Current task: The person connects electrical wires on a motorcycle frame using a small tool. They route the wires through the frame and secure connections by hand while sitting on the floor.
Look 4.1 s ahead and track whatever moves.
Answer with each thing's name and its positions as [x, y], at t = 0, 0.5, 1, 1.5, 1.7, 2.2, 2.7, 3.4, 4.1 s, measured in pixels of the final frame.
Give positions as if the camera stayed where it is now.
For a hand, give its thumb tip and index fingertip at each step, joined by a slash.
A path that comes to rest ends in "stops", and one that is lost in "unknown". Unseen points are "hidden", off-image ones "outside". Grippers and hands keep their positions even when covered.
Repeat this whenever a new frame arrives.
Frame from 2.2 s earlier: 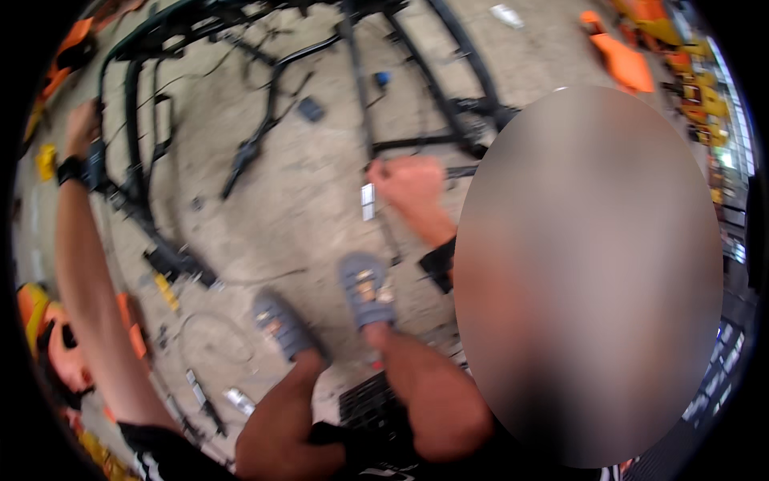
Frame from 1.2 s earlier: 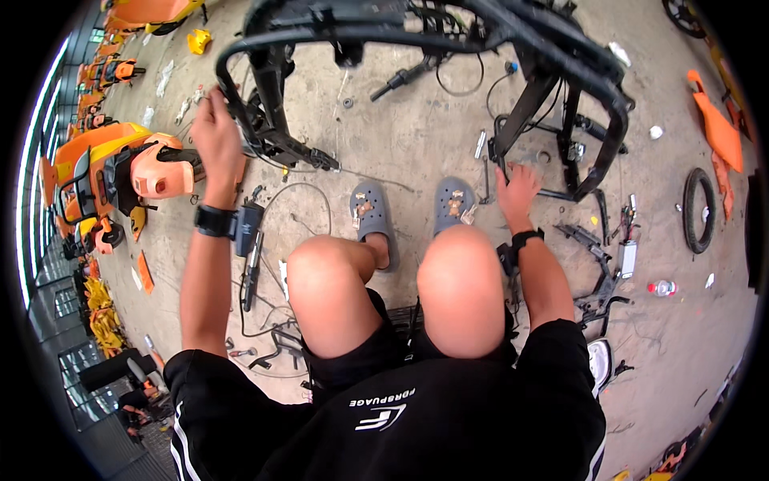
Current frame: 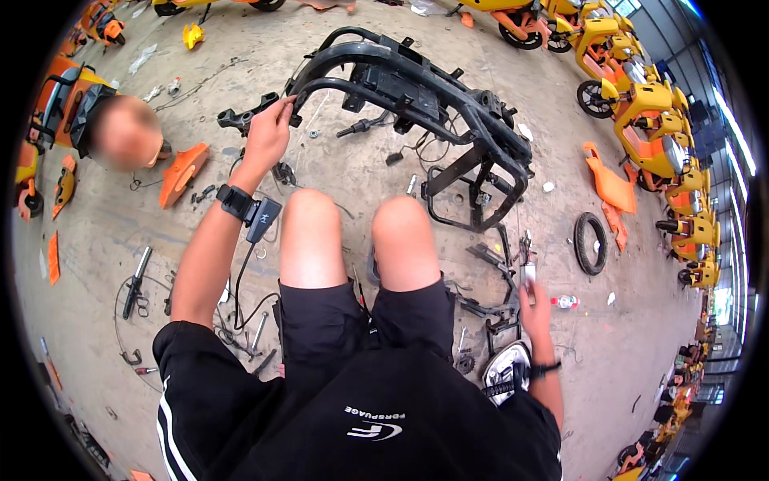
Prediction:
black tubular motorcycle frame: [415, 99] [420, 95] [407, 86] [398, 91] [398, 90] [391, 88] [396, 86] [399, 82] [403, 93]
black cable with thin red and black wires: hidden hidden hidden [178, 184] [186, 200] [209, 253] [182, 251] [68, 305] [407, 187]
left hand: [290, 105]/[291, 98] [295, 110]/[299, 98] [273, 114]/[279, 104] [164, 144]/[177, 144] [170, 162]/[182, 164] [204, 226]/[212, 235] [173, 196]/[195, 191] unknown
right hand: [522, 291]/[528, 278] [656, 399]/[654, 385] [435, 118]/[457, 90] [419, 139]/[441, 104] [422, 135]/[447, 101] [423, 132]/[444, 97] [423, 151]/[446, 107] [429, 138]/[447, 103] [411, 194]/[404, 177]

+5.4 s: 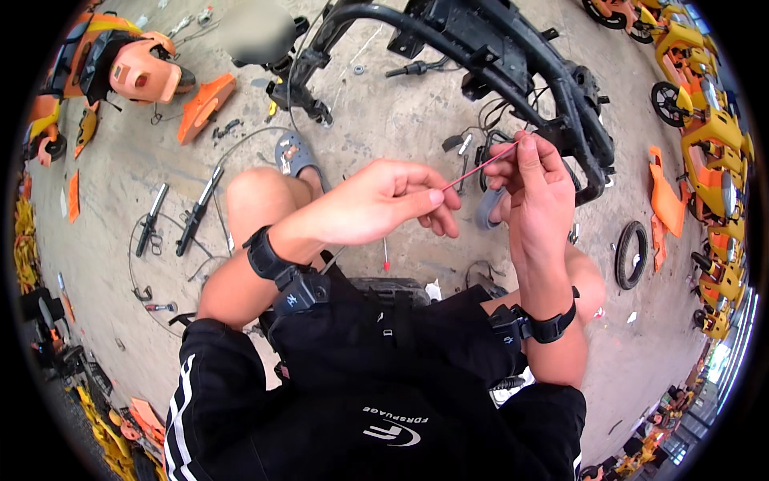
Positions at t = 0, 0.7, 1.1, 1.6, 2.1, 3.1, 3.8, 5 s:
black cable with thin red and black wires: [463, 180] [468, 158] [434, 182] [438, 166] [464, 145] [468, 148] [463, 161] [460, 149]
left hand: [442, 193]/[456, 206] [465, 155]/[473, 158] [436, 108]/[452, 114] [441, 101]/[453, 105] [468, 84]/[468, 91] [477, 88]/[478, 88] [440, 86]/[450, 94] [472, 76]/[468, 74]
right hand: [527, 138]/[508, 137] [473, 156]/[466, 144] [500, 128]/[485, 125] [494, 101]/[485, 96] [513, 85]/[502, 84] [503, 88]/[492, 77] [480, 108]/[476, 90] [518, 93]/[498, 95]

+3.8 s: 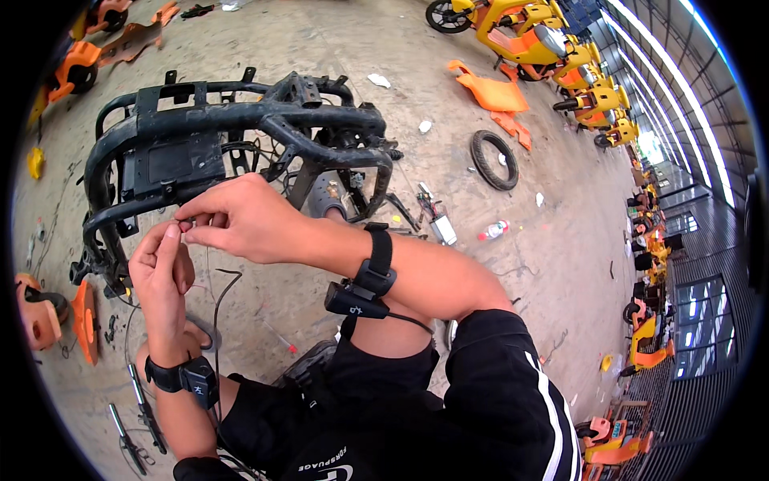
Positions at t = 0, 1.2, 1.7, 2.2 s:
black cable with thin red and black wires: [222, 272] [212, 266] [206, 257] [204, 255]
left hand: [170, 228]/[184, 223] [180, 202]/[180, 199] [178, 197]/[168, 192] [179, 198]/[170, 194]
right hand: [193, 230]/[184, 216] [212, 187]/[208, 196] [214, 189]/[209, 198] [215, 195]/[209, 202]

